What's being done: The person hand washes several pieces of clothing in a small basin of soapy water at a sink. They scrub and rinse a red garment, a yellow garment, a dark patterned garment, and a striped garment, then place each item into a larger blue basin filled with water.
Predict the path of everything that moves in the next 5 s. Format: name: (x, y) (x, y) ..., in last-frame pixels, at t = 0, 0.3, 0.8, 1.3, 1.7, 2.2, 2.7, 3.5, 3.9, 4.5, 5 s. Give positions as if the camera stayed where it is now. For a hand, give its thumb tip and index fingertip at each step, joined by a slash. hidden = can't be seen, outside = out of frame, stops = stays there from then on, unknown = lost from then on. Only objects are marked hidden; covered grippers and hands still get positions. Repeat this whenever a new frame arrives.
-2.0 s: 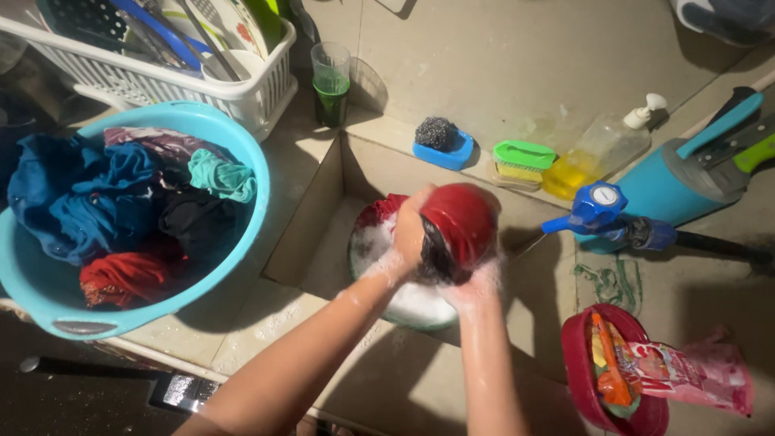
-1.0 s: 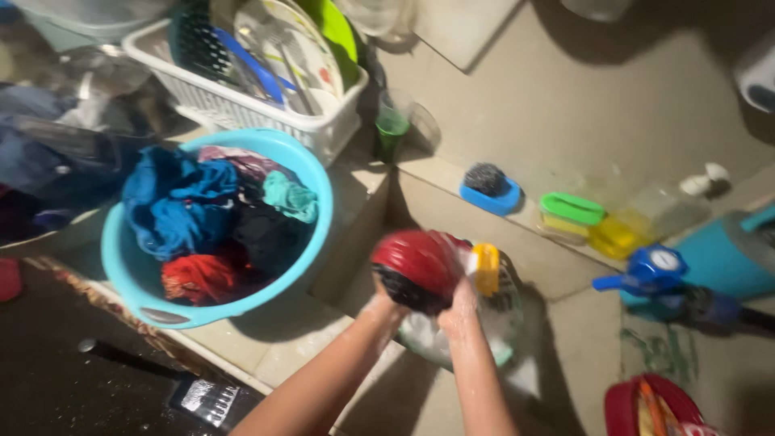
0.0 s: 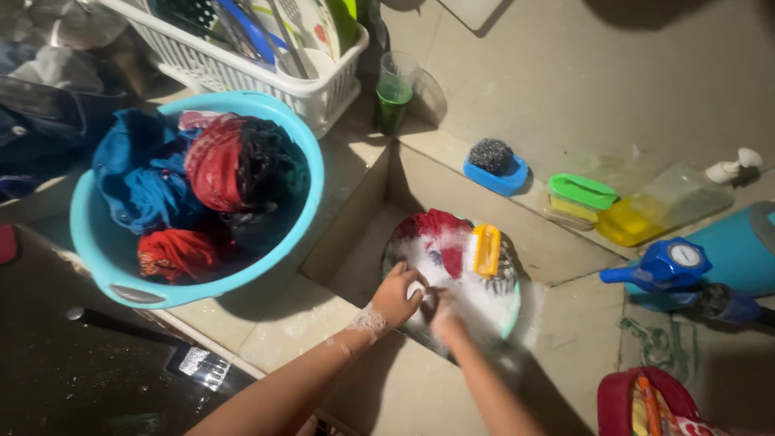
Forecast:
yellow garment: hidden hidden hidden (456, 293) (492, 230) (440, 278) (433, 276) (471, 276) (418, 286) (405, 275) (451, 279)
white ridged soap bar: hidden hidden hidden (477, 273) (600, 202) (514, 294) (522, 272) (519, 188) (448, 297) (444, 298) hidden
left hand: (417, 290)/(422, 282) (421, 303)/(423, 299) (421, 300)/(421, 297) (419, 295)/(419, 287) (435, 271)/(440, 276) (443, 224)/(466, 242) (454, 221)/(461, 219) (489, 253)/(492, 248) (412, 268)/(430, 256) (412, 260)/(414, 268) (483, 295)/(493, 290)
right hand: (413, 315)/(416, 304) (435, 313)/(440, 314) (443, 301)/(445, 307) (491, 268)/(471, 264) (645, 206)/(574, 177) (497, 297)/(493, 285) (487, 277)/(488, 267) (489, 215)/(497, 188) (455, 293)/(448, 286) (441, 292)/(436, 288) (477, 260)/(464, 253)

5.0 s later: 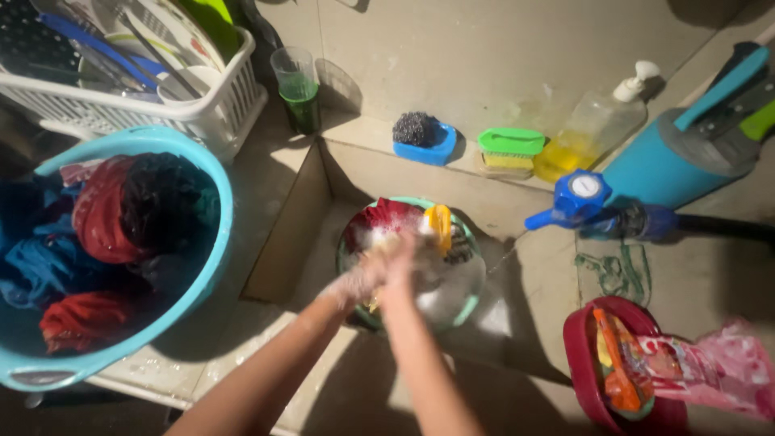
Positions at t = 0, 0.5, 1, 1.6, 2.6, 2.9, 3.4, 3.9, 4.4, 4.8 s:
yellow garment: (383, 260) (409, 229) (358, 278) (350, 281) (358, 250) (378, 227) (363, 252) (353, 277) (352, 279) (336, 287)
yellow-orange scrub brush: (440, 228) (440, 228) (440, 228) (440, 228) (440, 228) (437, 231) (434, 235) (430, 240) (429, 262) (381, 272)
left hand: (411, 269)/(424, 261) (374, 186)/(413, 199) (378, 254)/(401, 263) (370, 261)/(391, 262) (343, 230)/(366, 229) (358, 190)/(377, 193) (362, 237)/(377, 224) (325, 256)/(335, 263) (315, 261)/(331, 271) (303, 264)/(321, 270)
right hand: (406, 235)/(395, 231) (424, 230)/(403, 221) (391, 251)/(383, 246) (382, 244)/(377, 243) (399, 256)/(400, 239) (385, 226)/(392, 214) (426, 200)/(435, 198) (427, 242)/(429, 243) (408, 273)/(412, 276) (339, 272)/(351, 254)

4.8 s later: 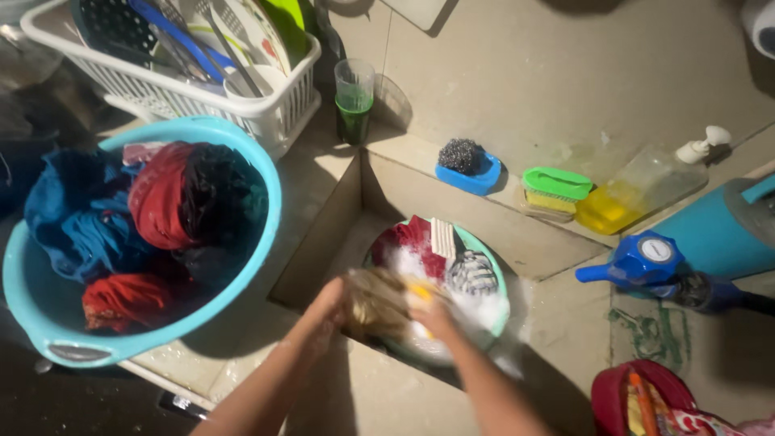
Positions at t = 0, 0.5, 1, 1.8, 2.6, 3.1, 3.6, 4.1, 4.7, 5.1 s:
yellow garment: (378, 304) (392, 307) (458, 279) (417, 278) (456, 258) (418, 318) (464, 272) (411, 308) (460, 272) (422, 289)
yellow-orange scrub brush: (420, 294) (447, 307) (472, 333) (463, 276) (506, 288) (460, 282) (501, 279) (447, 277) (489, 315) (452, 236)
left hand: (349, 276)/(364, 284) (359, 274)/(376, 283) (452, 219)/(483, 242) (445, 258)/(459, 272) (413, 202)/(457, 214) (456, 261)/(466, 266) (437, 195)/(487, 223) (456, 254)/(467, 256) (441, 198)/(461, 210) (395, 250)/(398, 250)
right hand: (380, 288)/(393, 271) (429, 310)/(445, 297) (475, 303)/(465, 304) (457, 266)/(475, 258) (500, 284)/(506, 280) (470, 272)/(487, 256) (497, 269)/(491, 274) (443, 278)/(462, 265) (512, 289)/(502, 276) (449, 247)/(447, 232)

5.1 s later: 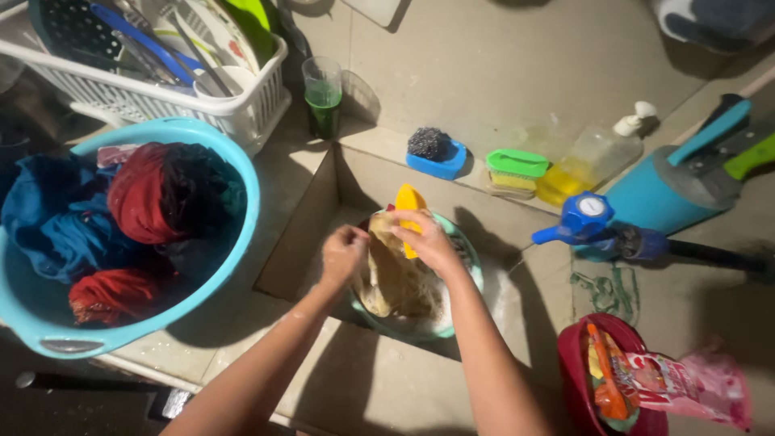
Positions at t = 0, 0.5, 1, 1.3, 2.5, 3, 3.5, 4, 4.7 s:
yellow garment: (387, 271) (376, 270) (373, 279) (364, 276) (375, 276) (382, 285) (387, 282) (383, 273) (431, 261)
yellow-orange scrub brush: (409, 218) (428, 312) (405, 279) (385, 250) (413, 301) (415, 246) (442, 242) (434, 247) (449, 238)
left hand: (359, 238)/(363, 238) (385, 290)/(385, 271) (378, 309)/(371, 283) (383, 253)/(385, 259) (373, 239)/(381, 248) (411, 232)/(421, 241) (395, 255)/(407, 261) (400, 224)/(401, 236) (407, 226)/(419, 229)
right hand: (407, 229)/(404, 216) (435, 289)/(437, 282) (419, 305)/(418, 302) (386, 247)/(396, 227) (417, 281)/(410, 280) (414, 232)/(431, 225) (428, 234)/(452, 228) (436, 228)/(423, 224) (399, 225)/(405, 212)

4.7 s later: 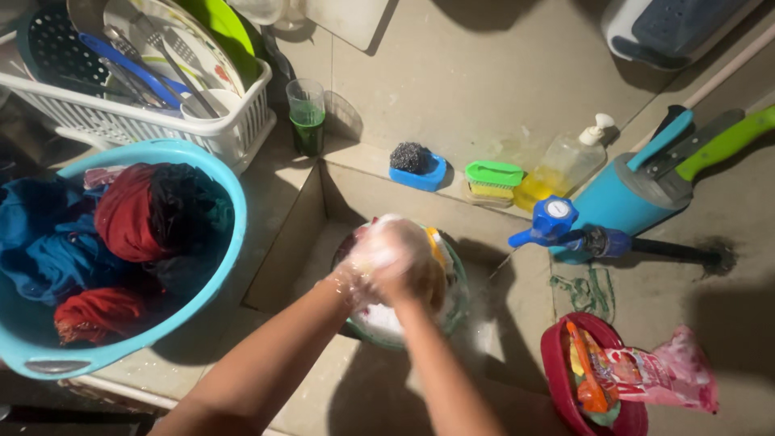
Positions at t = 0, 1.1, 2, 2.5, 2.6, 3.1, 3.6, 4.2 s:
yellow garment: (418, 269) (424, 209) (400, 245) (416, 255) (430, 230) (417, 271) (402, 260) (410, 246)
left hand: (394, 236)/(406, 239) (385, 138)/(430, 157) (384, 177)/(396, 202) (428, 205)/(445, 219) (420, 168)/(447, 184) (385, 229)/(402, 236) (376, 197)/(385, 215) (402, 243)/(391, 244)
right hand: (385, 235)/(391, 222) (458, 257)/(461, 239) (446, 250)/(450, 246) (409, 279)/(435, 257) (427, 269)/(445, 252) (369, 228)/(381, 227) (475, 232)/(444, 233) (425, 227)/(444, 189)

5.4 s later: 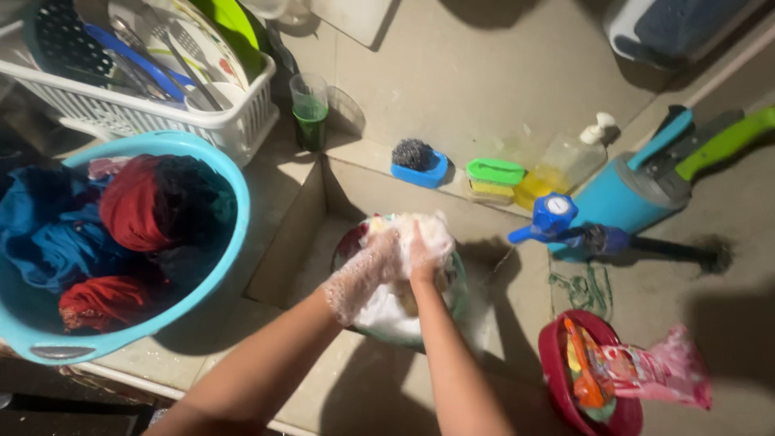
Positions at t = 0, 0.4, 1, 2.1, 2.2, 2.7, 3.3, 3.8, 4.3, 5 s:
yellow garment: (403, 242) (405, 258) (381, 285) (405, 270) (397, 255) (391, 272) (382, 266) (392, 280) (418, 263) (403, 261)
left hand: (405, 230)/(418, 237) (405, 229)/(419, 239) (420, 250)/(417, 254) (398, 246)/(409, 244) (396, 244)/(407, 243) (384, 253)/(379, 251) (444, 274)/(428, 265) (375, 214)/(369, 226) (390, 286)/(383, 271) (351, 253)/(348, 246)
right hand: (418, 221)/(429, 213) (422, 233)/(427, 225) (421, 268)/(417, 252) (357, 248)/(380, 227) (331, 262)/(346, 250) (443, 253)/(444, 249) (391, 276)/(390, 259) (425, 265)/(406, 253) (443, 258)/(446, 221) (471, 249)/(438, 227)

